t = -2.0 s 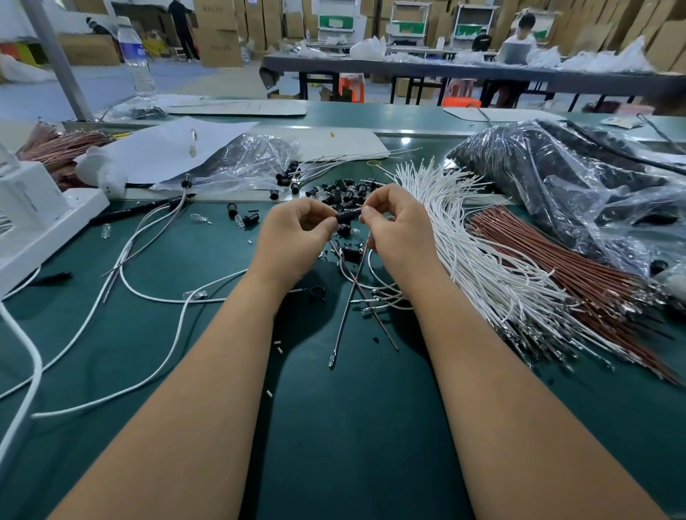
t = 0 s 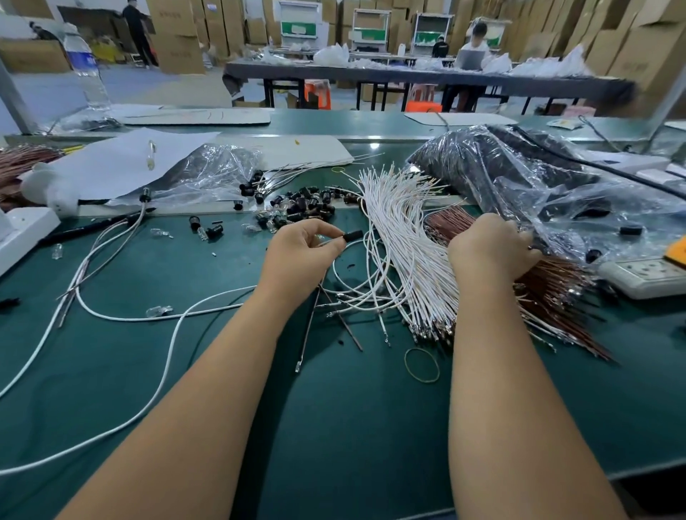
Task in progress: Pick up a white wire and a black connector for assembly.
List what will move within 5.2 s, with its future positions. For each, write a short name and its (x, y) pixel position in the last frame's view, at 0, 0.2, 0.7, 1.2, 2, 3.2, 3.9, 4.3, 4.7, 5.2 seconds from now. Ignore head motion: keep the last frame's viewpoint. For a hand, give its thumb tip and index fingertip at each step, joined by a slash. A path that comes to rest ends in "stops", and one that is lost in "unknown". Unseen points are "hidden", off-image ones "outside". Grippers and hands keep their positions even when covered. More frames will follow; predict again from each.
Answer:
black connector: (353, 236) (354, 239) (357, 246) (342, 234) (298, 228) (317, 227) (335, 220) (325, 215) (310, 226) (308, 223)
white wire: (180, 318) (181, 319) (182, 319) (171, 325) (156, 321) (163, 317) (173, 282) (156, 289) (138, 319) (139, 324)
brown wire: hidden hidden (512, 247) (387, 213) (374, 222) (381, 236) (290, 223) (263, 226) (249, 251) (230, 260)
left hand: (342, 237)/(343, 240) (343, 240)/(345, 243) (345, 246)/(349, 247) (331, 238)/(336, 235) (286, 225)/(292, 230) (311, 230)/(310, 230) (248, 229)/(253, 226) (263, 224)/(268, 223) (291, 224)/(294, 227) (289, 224)/(294, 226)
right hand: (473, 240)/(484, 232) (475, 240)/(482, 234) (479, 225)/(477, 219) (358, 189)/(345, 179) (344, 220)/(331, 219) (341, 230)/(317, 213) (337, 216)/(337, 204) (325, 217)/(323, 215) (318, 229)/(313, 207) (328, 214)/(327, 227)

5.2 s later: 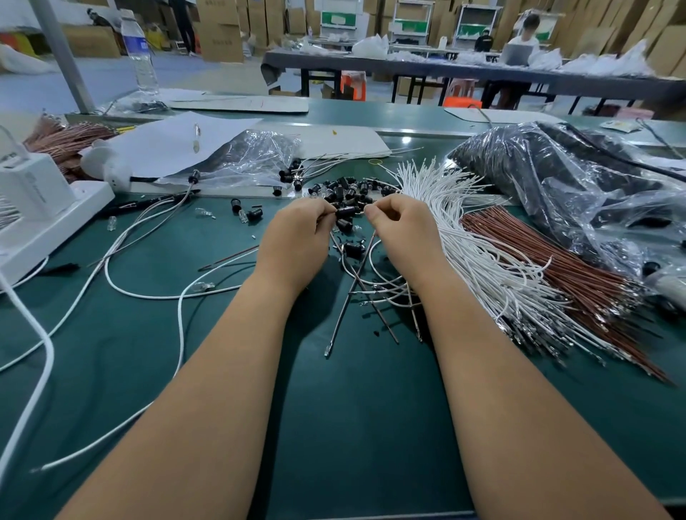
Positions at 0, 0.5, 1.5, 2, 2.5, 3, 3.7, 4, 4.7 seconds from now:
white wire: (181, 298) (182, 309) (187, 317) (187, 318) (179, 318) (180, 318) stops
brown wire: (268, 243) (270, 253) (264, 262) (262, 264) (251, 272) (250, 271) (253, 271) stops
left hand: (328, 212)/(332, 215) (340, 219)/(344, 221) (336, 210)/(337, 219) (333, 219)/(344, 215) (322, 218)/(328, 224) (326, 220)/(331, 224) (335, 222)/(337, 224) (340, 218)/(346, 223) (340, 218)/(344, 224)
right hand: (368, 205)/(365, 217) (373, 202)/(369, 205) (355, 210)/(351, 206) (363, 201)/(356, 205) (345, 235)/(350, 228) (357, 229)/(347, 233) (367, 207)/(368, 209) (371, 199)/(371, 193) (365, 202)/(366, 198)

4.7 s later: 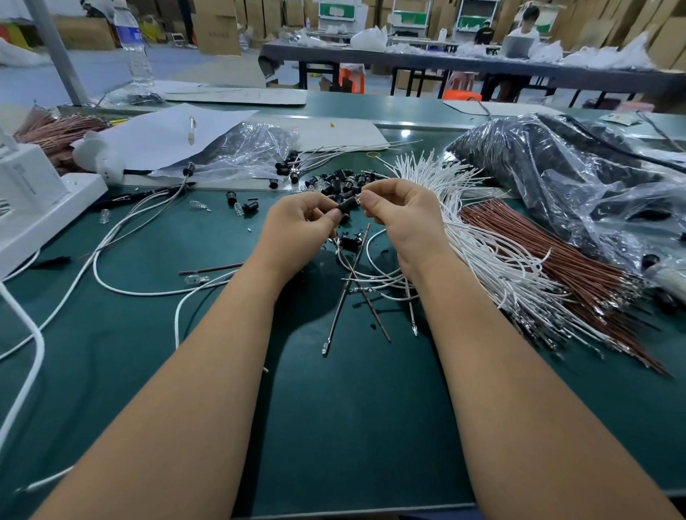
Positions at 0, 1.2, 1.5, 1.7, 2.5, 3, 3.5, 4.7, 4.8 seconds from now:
black connector: (347, 204) (328, 196) (339, 205) (343, 205) (347, 203) (347, 207) (347, 210) hidden hidden
white wire: (178, 309) (172, 310) (176, 309) (178, 308) (177, 310) (180, 309) (181, 307) (94, 261) (93, 265)
brown wire: (252, 262) (239, 263) (244, 260) (246, 260) (252, 258) (252, 261) (251, 263) (151, 214) (122, 234)
left hand: (336, 211)/(340, 217) (318, 207)/(324, 213) (328, 213)/(335, 220) (331, 214)/(337, 219) (335, 212)/(338, 215) (337, 212)/(339, 209) (337, 214)/(338, 213) (242, 189)/(250, 195) (201, 179)/(208, 181)
right hand: (361, 194)/(362, 190) (346, 219)/(336, 199) (355, 201)/(363, 193) (357, 188)/(369, 194) (360, 189)/(365, 197) (358, 197)/(360, 207) (357, 200)/(358, 212) (353, 206)/(351, 202) (346, 210)/(343, 206)

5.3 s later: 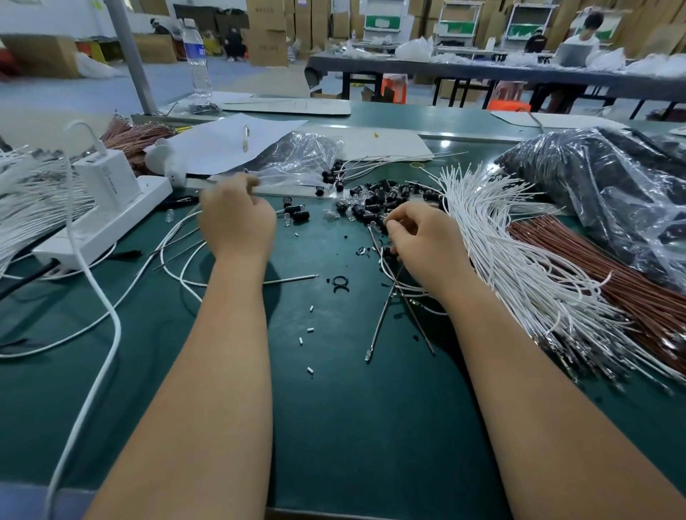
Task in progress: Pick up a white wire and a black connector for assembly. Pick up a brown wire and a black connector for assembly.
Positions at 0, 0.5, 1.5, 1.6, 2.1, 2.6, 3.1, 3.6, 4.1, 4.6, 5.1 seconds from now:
black connector: (248, 178) (240, 205) stops
white wire: (182, 276) (146, 286) stops
brown wire: (183, 236) (165, 241) stops
white wire: hidden hidden (478, 225) (479, 223) (452, 219) (461, 191) (514, 225) (525, 235) stops
black connector: (390, 256) (390, 256) (390, 256) (390, 256) (390, 256) (390, 256) (390, 256) (390, 256) (390, 242) (369, 199) (375, 200)
left hand: (242, 202)/(250, 178) (235, 224)/(207, 210) (373, 227)/(387, 230) (371, 228)/(384, 232) (358, 193)/(347, 164) (349, 201)/(361, 209) (364, 204)/(378, 210) (381, 214)/(379, 215) (394, 245)/(396, 232) (361, 196)/(363, 192) (366, 201)/(367, 192)
right hand: (393, 221)/(384, 226) (398, 218)/(389, 226) (494, 227)/(485, 222) (494, 220)/(486, 213) (426, 204)/(407, 193) (474, 190)/(458, 185) (396, 210)/(389, 217) (418, 209)/(412, 213) (416, 201)/(408, 200) (400, 210)/(392, 209) (401, 210)/(394, 212)

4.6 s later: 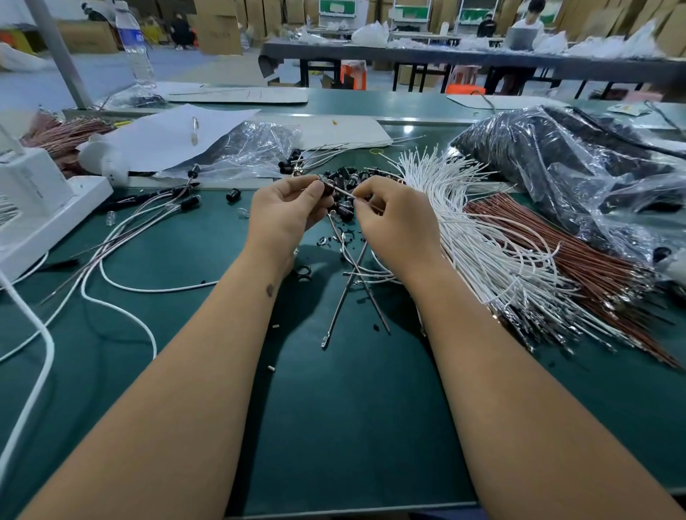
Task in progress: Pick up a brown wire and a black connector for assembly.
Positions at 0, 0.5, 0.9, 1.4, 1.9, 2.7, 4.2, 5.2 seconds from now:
white wire: (482, 215) (482, 217) (484, 216) (476, 216) (454, 212) (380, 195) (220, 275) (180, 287)
black connector: (325, 189) (330, 189) (342, 195) (347, 198) (360, 195) (364, 196) (333, 194) (346, 196)
left hand: (318, 186)/(320, 181) (324, 190)/(323, 182) (337, 202)/(336, 189) (342, 207)/(340, 193) (312, 186)/(319, 184) (300, 192)/(312, 185) (319, 192)/(322, 195) (332, 200)/(335, 198)
right hand: (359, 198)/(351, 197) (360, 198)/(353, 201) (363, 195)/(357, 191) (355, 203)/(349, 193) (370, 196)/(365, 190) (379, 200)/(372, 194) (363, 198)/(361, 200) (360, 195)/(356, 197)

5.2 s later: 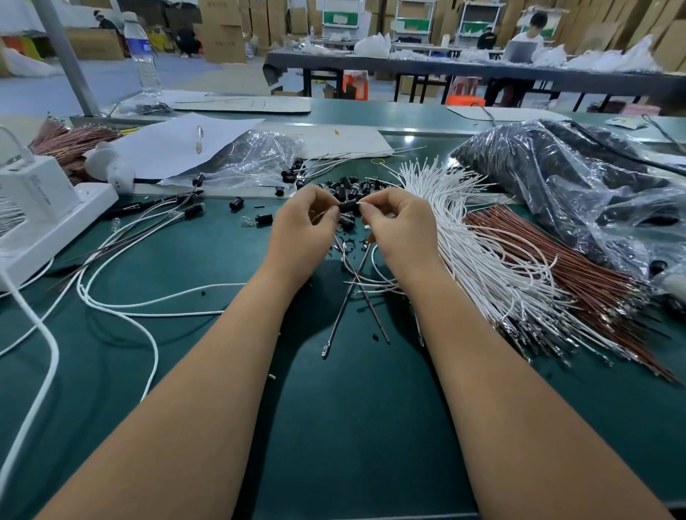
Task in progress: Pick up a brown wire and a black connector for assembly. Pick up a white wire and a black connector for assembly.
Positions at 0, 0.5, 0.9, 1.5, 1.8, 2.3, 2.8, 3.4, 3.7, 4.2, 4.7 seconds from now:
white wire: (182, 293) (188, 312) (185, 312) (181, 310) (183, 306) (196, 311) (212, 303) (186, 326) (161, 328) (155, 332) (154, 329)
black connector: (347, 206) (350, 207) (348, 199) (353, 197) (356, 204) (374, 223) (392, 225) (354, 195) (334, 205) (342, 211) (346, 214)
brown wire: hidden hidden hidden hidden hidden hidden (554, 251) (514, 196) (396, 171) (418, 194) (424, 203)
left hand: (333, 209)/(336, 208) (335, 209)/(339, 210) (338, 208)/(341, 209) (351, 203)/(348, 201) (349, 206)/(354, 203) (367, 220)/(372, 223) (384, 221)/(386, 228) (346, 193)/(347, 195) (327, 206)/(327, 206) (334, 210)/(333, 213) (337, 211)/(336, 214)
right hand: (360, 205)/(357, 207) (361, 204)/(357, 200) (350, 202)/(355, 191) (358, 201)/(358, 186) (363, 205)/(357, 198) (447, 186)/(436, 174) (516, 237)/(524, 226) (526, 198)/(511, 193) (400, 166)/(389, 135) (418, 163)/(426, 118) (421, 180)/(412, 164)

